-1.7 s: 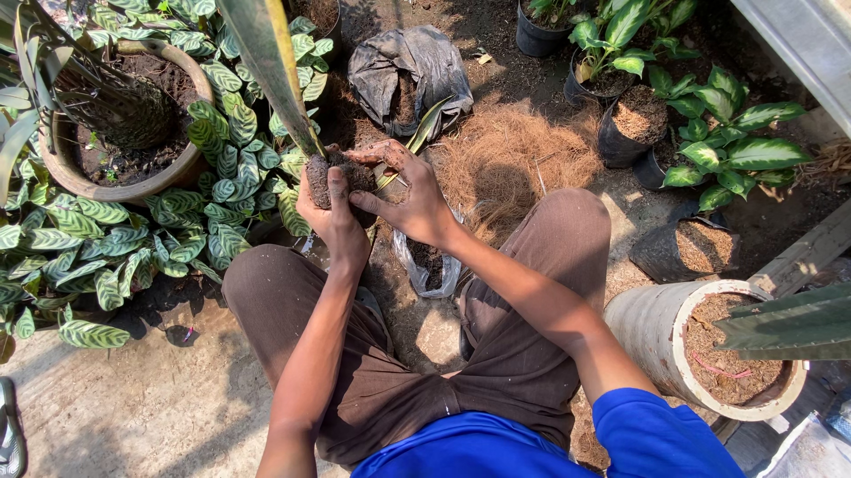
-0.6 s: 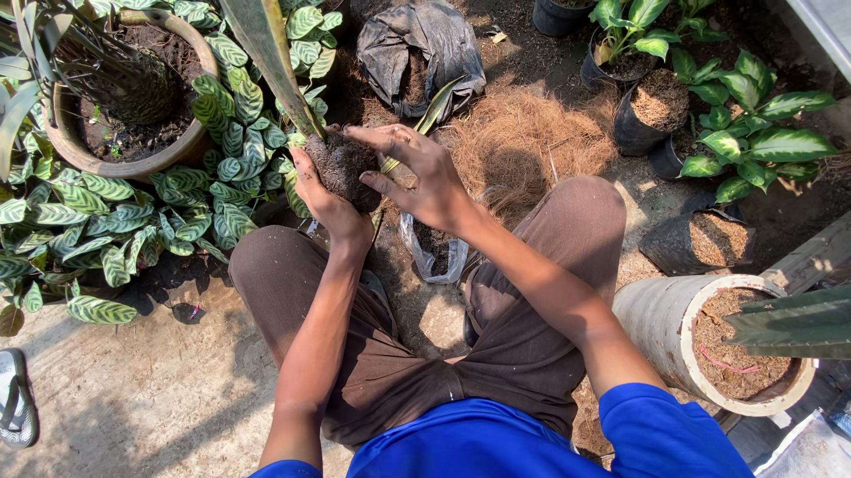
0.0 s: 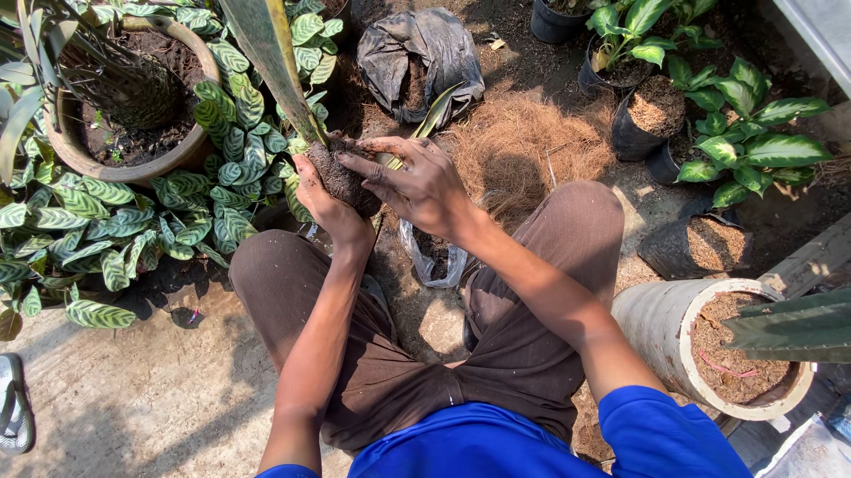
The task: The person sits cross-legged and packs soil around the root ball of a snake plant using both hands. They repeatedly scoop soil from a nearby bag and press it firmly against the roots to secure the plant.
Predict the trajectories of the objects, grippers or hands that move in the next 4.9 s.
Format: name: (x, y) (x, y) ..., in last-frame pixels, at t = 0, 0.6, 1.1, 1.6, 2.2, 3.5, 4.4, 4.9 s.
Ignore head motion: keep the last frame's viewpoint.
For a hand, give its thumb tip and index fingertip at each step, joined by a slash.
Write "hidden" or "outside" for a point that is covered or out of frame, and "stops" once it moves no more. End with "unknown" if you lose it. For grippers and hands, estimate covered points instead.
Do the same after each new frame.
snake plant with soil root ball: (338, 170) (340, 165) (346, 176) (324, 210) (295, 261) (291, 271) (312, 264) (340, 263)
left hand: (297, 161)/(329, 146) (299, 166)/(333, 151) (314, 175)/(343, 160) (282, 206)/(317, 192) (249, 261)/(284, 237) (240, 285)/(270, 250) (265, 261)/(292, 241) (300, 252)/(336, 229)
right hand: (365, 188)/(346, 162) (363, 183)/(366, 141) (357, 186)/(361, 151) (328, 206)/(334, 169) (296, 264)/(303, 217) (301, 293)/(309, 230) (313, 266)/(320, 229) (338, 243)/(333, 199)

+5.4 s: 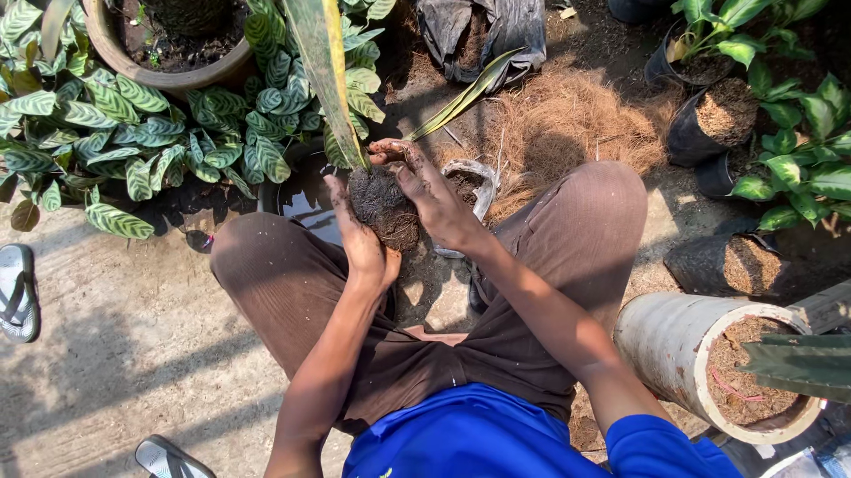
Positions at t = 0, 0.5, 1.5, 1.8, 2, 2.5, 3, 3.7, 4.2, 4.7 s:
left hand: (331, 187)/(377, 169) (334, 187)/(368, 174) (327, 188)/(363, 182) (333, 189)/(367, 177) (340, 186)/(370, 175) (347, 184)/(375, 173) (351, 186)/(375, 174) (357, 195)/(380, 177) (355, 189)/(377, 182) (352, 186)/(379, 183)
right hand: (404, 172)/(380, 151) (373, 220)/(368, 164) (367, 232)/(367, 160) (381, 211)/(368, 169) (385, 202)/(367, 168) (390, 195)/(365, 168) (385, 200)/(369, 170) (375, 229)/(367, 171) (378, 220)/(367, 165) (380, 215)/(370, 166)

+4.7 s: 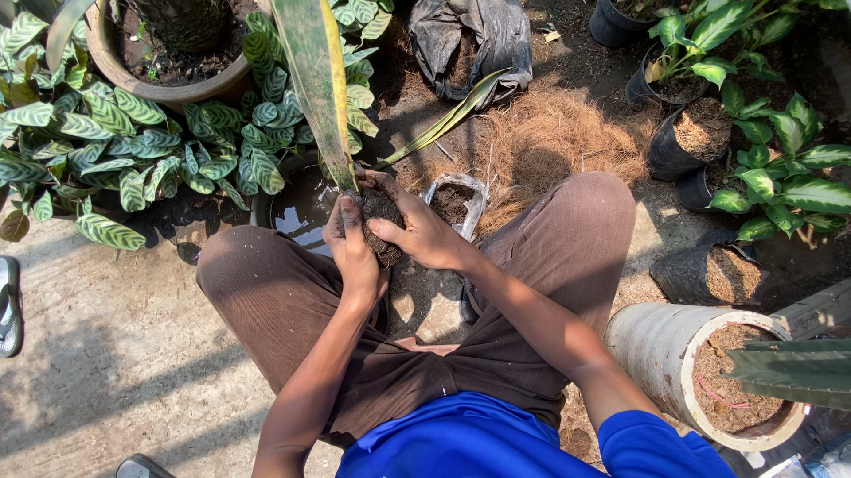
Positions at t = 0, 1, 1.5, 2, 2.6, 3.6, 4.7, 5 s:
left hand: (345, 198)/(371, 195) (333, 204)/(368, 194) (324, 209)/(363, 191) (326, 201)/(367, 188) (328, 199)/(367, 186) (330, 196)/(366, 183) (332, 193)/(370, 184) (350, 193)/(393, 193)
right hand: (372, 226)/(362, 179) (383, 212)/(359, 183) (388, 210)/(363, 184) (388, 216)/(371, 183) (394, 215)/(375, 184) (422, 139)/(395, 143) (421, 213)/(436, 196) (418, 221)/(438, 198)

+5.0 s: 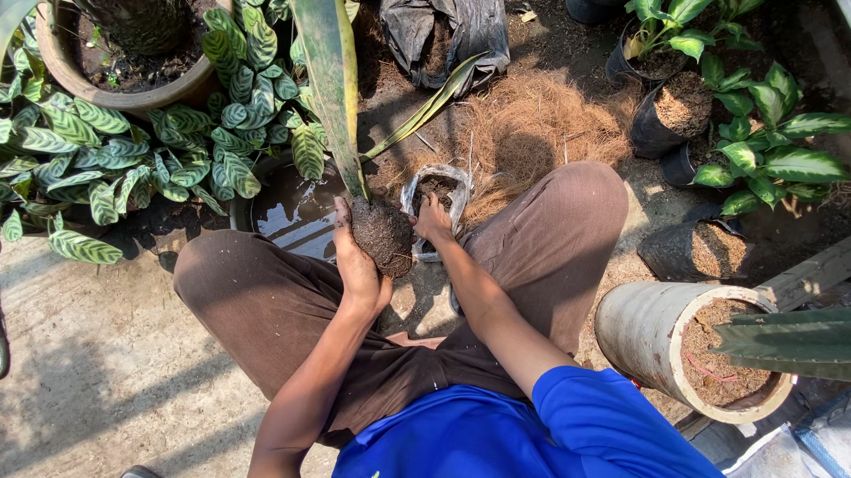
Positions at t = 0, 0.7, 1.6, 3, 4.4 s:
left hand: (336, 205)/(380, 202) (330, 203)/(370, 198) (324, 203)/(361, 195) stops
right hand: (410, 221)/(429, 197) (405, 216)/(428, 197) (397, 188)/(411, 199) (397, 235)/(397, 211) (402, 230)/(410, 201)

